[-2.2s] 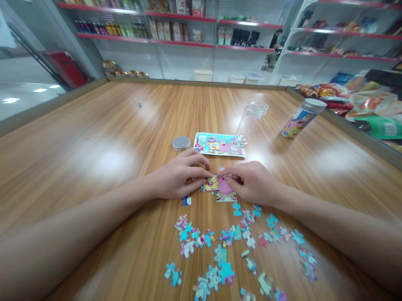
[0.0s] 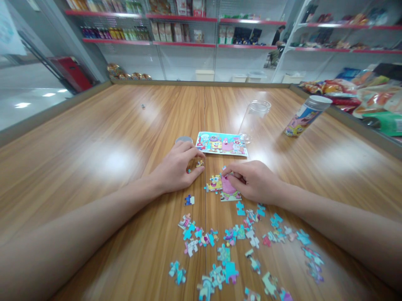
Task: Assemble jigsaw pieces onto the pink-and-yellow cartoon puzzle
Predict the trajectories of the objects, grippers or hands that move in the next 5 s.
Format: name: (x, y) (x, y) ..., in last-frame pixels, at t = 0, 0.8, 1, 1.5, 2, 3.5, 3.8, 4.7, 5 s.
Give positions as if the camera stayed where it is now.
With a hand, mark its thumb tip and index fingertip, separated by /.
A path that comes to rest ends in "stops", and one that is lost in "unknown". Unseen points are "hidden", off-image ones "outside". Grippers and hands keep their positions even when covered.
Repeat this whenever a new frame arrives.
yellow cartoon jigsaw piece: (200, 164) (199, 161) (200, 162) (203, 166) (202, 166) (210, 177) (210, 178) (209, 175) (209, 175)
left hand: (203, 167)/(203, 160) (201, 164)/(200, 158) (201, 163)/(201, 161) (202, 167)/(206, 162) (202, 168)/(205, 163) (201, 178)/(213, 182) (197, 176)/(216, 181) (189, 164)/(203, 169) (188, 162)/(201, 165)
right hand: (232, 178)/(223, 176) (249, 152)/(228, 149) (258, 136)/(228, 139) (245, 172)/(231, 140) (247, 167)/(237, 139) (229, 185)/(218, 187) (231, 182)/(219, 178) (250, 154)/(237, 147) (249, 157)/(237, 150)

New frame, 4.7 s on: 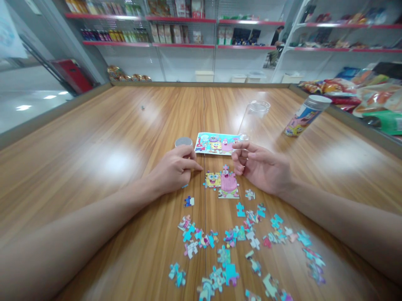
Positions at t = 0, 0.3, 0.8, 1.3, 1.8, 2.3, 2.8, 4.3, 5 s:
left hand: (189, 164)/(203, 170) (187, 163)/(200, 166) (187, 164)/(205, 159) (187, 162)/(200, 166) (185, 162)/(200, 162) (190, 166)/(207, 168) (192, 165)/(207, 166) (189, 166)/(204, 167) (186, 162)/(202, 155)
right hand: (249, 155)/(236, 147) (249, 158)/(236, 150) (248, 159)/(235, 151) (248, 160)/(235, 152) (246, 161)/(236, 154) stops

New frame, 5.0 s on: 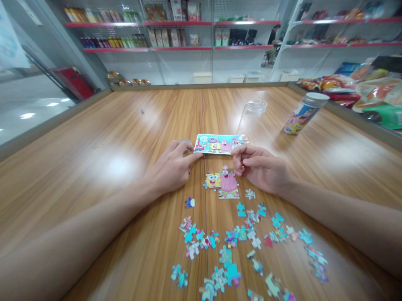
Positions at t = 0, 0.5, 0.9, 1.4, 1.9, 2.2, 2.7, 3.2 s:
left hand: (186, 164)/(202, 156) (189, 168)/(205, 171) (188, 165)/(203, 167) (191, 170)/(205, 179) (189, 165)/(205, 164) (186, 163)/(204, 159) (185, 164)/(204, 158) (183, 161)/(197, 156)

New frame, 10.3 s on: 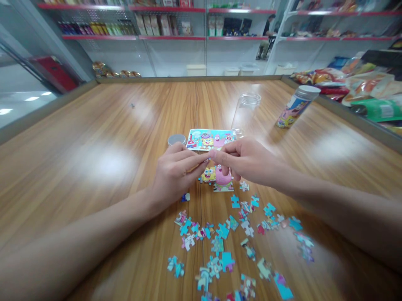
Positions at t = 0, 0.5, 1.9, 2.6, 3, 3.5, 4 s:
purple and blue jigsaw piece: (211, 156) (212, 160) (210, 164) (210, 163) (209, 163) hidden hidden
left hand: (207, 164)/(211, 162) (204, 175)/(207, 172) (206, 179)/(203, 184) (205, 179)/(202, 183) (206, 179)/(199, 184) (212, 171)/(214, 176) (217, 176)/(219, 175)
right hand: (205, 158)/(221, 174) (214, 157)/(218, 162) (214, 160)/(211, 158) (227, 162)/(209, 159) (224, 162)/(211, 165) (217, 182)/(195, 167) (243, 189)/(206, 133)

